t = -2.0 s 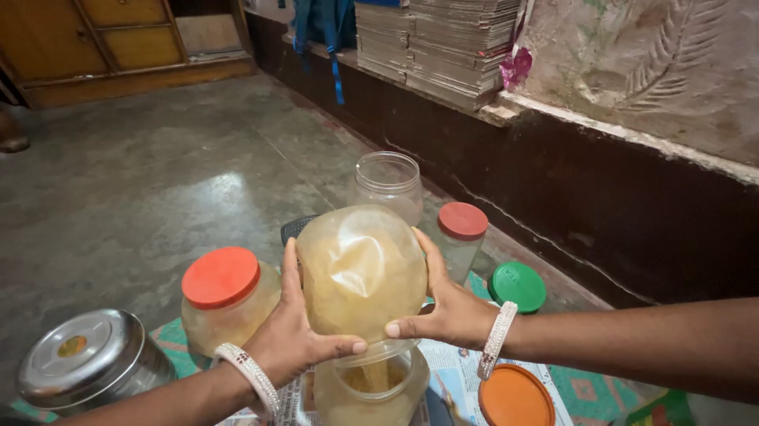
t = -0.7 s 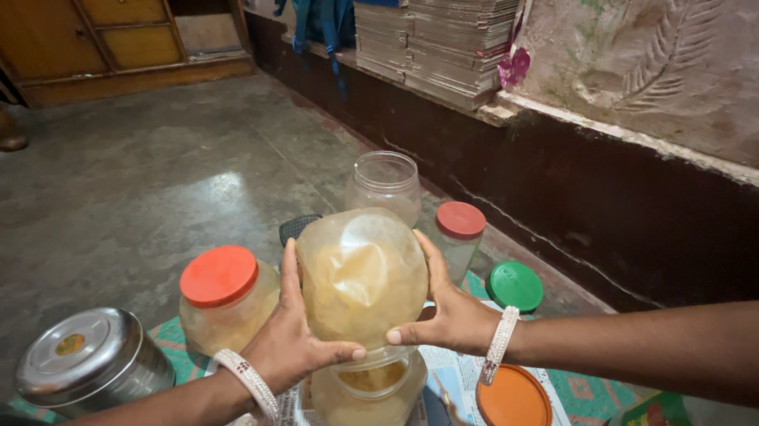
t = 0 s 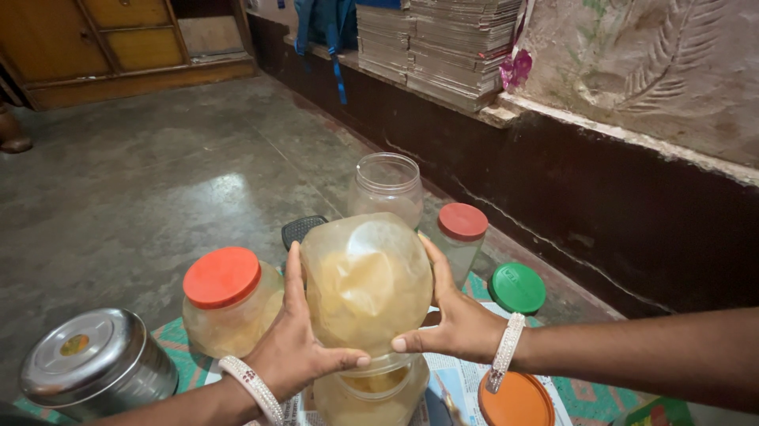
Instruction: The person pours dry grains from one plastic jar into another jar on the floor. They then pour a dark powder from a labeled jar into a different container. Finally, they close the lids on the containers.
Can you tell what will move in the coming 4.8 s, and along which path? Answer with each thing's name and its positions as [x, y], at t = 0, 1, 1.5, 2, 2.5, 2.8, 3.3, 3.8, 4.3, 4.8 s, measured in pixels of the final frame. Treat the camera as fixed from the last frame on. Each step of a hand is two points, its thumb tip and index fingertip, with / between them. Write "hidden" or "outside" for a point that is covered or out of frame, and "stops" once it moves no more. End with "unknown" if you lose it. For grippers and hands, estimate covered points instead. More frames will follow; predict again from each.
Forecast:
round translucent plastic jar with dented side: [366, 288] [370, 294] [372, 300] [379, 301] [376, 300] [375, 305] [372, 306] stops
left hand: [368, 363]/[288, 240] [365, 374]/[294, 242] [364, 380]/[297, 244] [363, 381]/[298, 249] [362, 384]/[295, 249] [361, 385]/[296, 255] [356, 390]/[292, 262] [354, 389]/[285, 277] [354, 386]/[288, 277] [349, 377]/[293, 275]
right hand: [394, 345]/[420, 234] [400, 355]/[425, 239] [406, 358]/[426, 244] [409, 361]/[429, 243] [414, 367]/[428, 244] [418, 369]/[431, 247] [416, 378]/[428, 251] [428, 394]/[436, 266] [436, 387]/[437, 269] [437, 385]/[439, 266]

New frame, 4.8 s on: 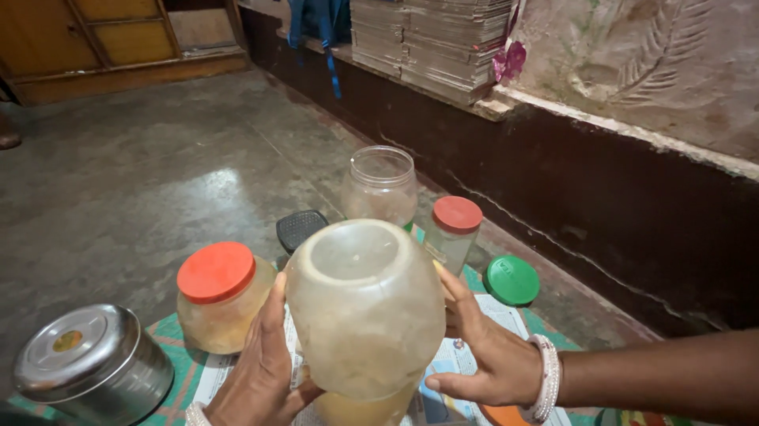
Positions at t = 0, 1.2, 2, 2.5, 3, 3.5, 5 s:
round translucent plastic jar with dented side: [365, 310] [239, 337] [228, 388] [207, 331] stops
small clear plastic bag: hidden hidden hidden [273, 333] [306, 325] [304, 357] [381, 356]
left hand: [342, 377]/[282, 275] [194, 310]/[210, 310] [220, 363]/[209, 380] [206, 360]/[187, 337] [271, 331]/[260, 324] [299, 343]/[305, 337] [344, 354]/[338, 322]
right hand: [431, 384]/[433, 263] [283, 278]/[296, 294] [251, 329]/[290, 378] [256, 327]/[264, 334] [309, 312]/[304, 296] [333, 335]/[316, 318] [357, 335]/[352, 327]

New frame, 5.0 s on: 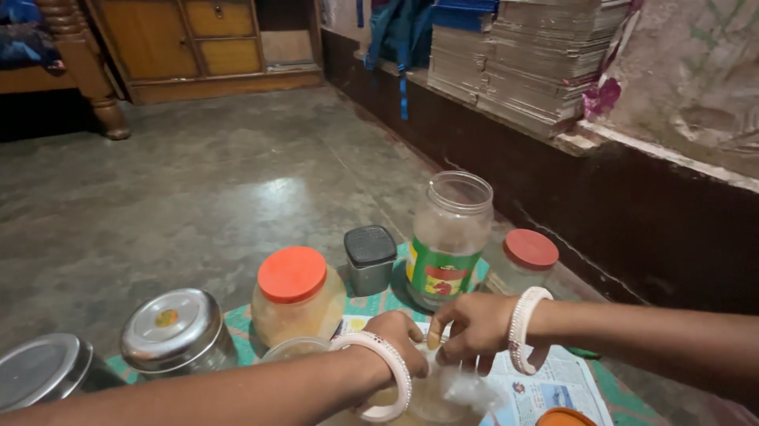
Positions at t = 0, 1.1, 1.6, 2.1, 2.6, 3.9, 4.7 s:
round translucent plastic grain jar: [298, 311] [293, 293] [301, 290] [311, 285] [312, 289] [323, 291] [324, 290]
bright red-orange screw lid: [292, 273] [284, 265] [293, 258] [319, 253] [311, 257] [329, 265] [343, 264]
small clear plastic bag: [459, 385] hidden hidden hidden hidden [441, 357] [441, 357]
left hand: [423, 376]/[415, 341] [314, 310]/[243, 262] [322, 313]/[292, 259] [332, 300]/[289, 240] [327, 303]/[289, 245] [330, 309]/[301, 244] [333, 314]/[308, 241]
right hand: [443, 359]/[434, 350] [270, 267]/[275, 234] [272, 274]/[289, 239] [304, 270]/[312, 231] [309, 284]/[299, 234] [321, 285]/[315, 240] [373, 289]/[303, 262]

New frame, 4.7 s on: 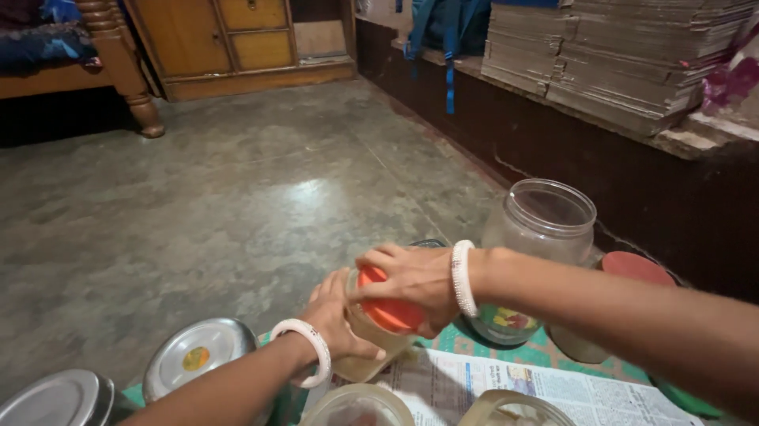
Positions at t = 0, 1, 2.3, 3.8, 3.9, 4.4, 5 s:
round translucent plastic grain jar: [371, 336] [355, 325] [335, 297] [325, 329] [324, 330] [331, 334] [334, 331]
bright red-orange screw lid: [393, 299] [434, 377] stops
left hand: [379, 357]/[346, 263] [326, 263]/[315, 278] [248, 243]/[316, 247] [264, 268]/[296, 263] [263, 273]/[288, 266] [279, 296]/[278, 263] [284, 304]/[277, 257]
right hand: [432, 333]/[345, 299] [373, 298]/[392, 328] [381, 226]/[343, 256] [332, 313]/[374, 258] [337, 323]/[372, 260] [354, 346]/[384, 266] [361, 356]/[394, 262]

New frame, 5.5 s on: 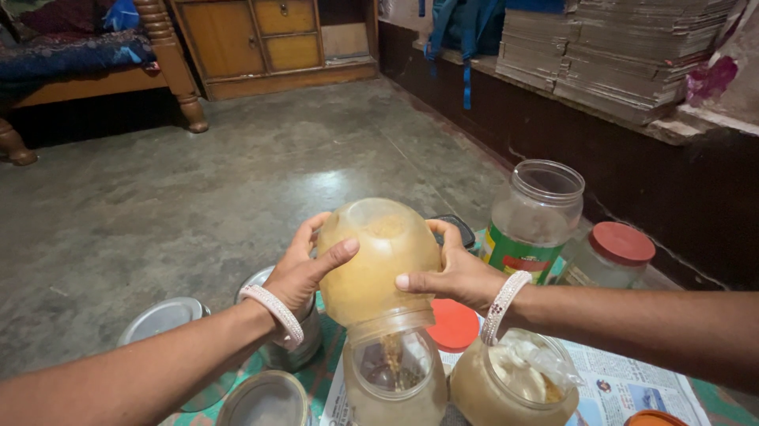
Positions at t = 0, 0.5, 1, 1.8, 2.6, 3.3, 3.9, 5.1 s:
round translucent plastic grain jar: [378, 266] [379, 266] [381, 267] [379, 268] [379, 271] [381, 272] [381, 272] [383, 288]
left hand: [350, 244]/[337, 216] [354, 246]/[338, 215] [356, 247]/[339, 212] [357, 253]/[338, 213] [363, 261]/[337, 215] [365, 268]/[336, 213] [368, 273]/[333, 211] [376, 305]/[332, 226]
right hand: [402, 281]/[426, 225] [403, 284]/[428, 225] [405, 285]/[428, 225] [406, 291]/[431, 226] [409, 297]/[432, 229] [409, 303]/[435, 229] [412, 305]/[438, 229] [416, 333]/[436, 247]

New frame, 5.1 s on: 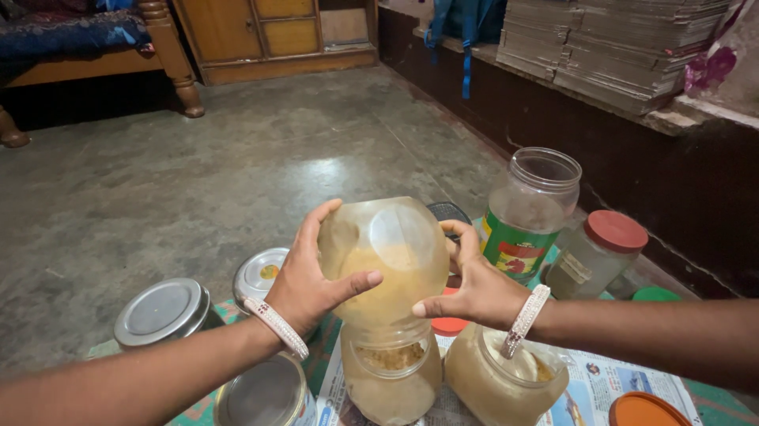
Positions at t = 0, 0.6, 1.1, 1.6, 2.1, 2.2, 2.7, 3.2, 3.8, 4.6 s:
round translucent plastic grain jar: [384, 266] [386, 276] [392, 282] [400, 292] [403, 303] [402, 305] [392, 270] [394, 233] [379, 270] [387, 251]
left hand: [378, 281]/[333, 205] [383, 299]/[333, 207] [390, 323]/[338, 214] [392, 369]/[347, 239] [386, 387]/[355, 261] [387, 389]/[356, 263] [378, 305]/[329, 202] [388, 176]/[387, 183] [395, 214]/[377, 229] [392, 245]/[379, 206]
right hand: [416, 310]/[436, 227] [419, 318]/[436, 233] [426, 331]/[444, 228] [441, 355]/[447, 239] [442, 375]/[452, 255] [443, 376]/[453, 258] [439, 298]/[444, 226] [433, 190]/[418, 239] [423, 233]/[411, 271] [418, 264]/[423, 258]

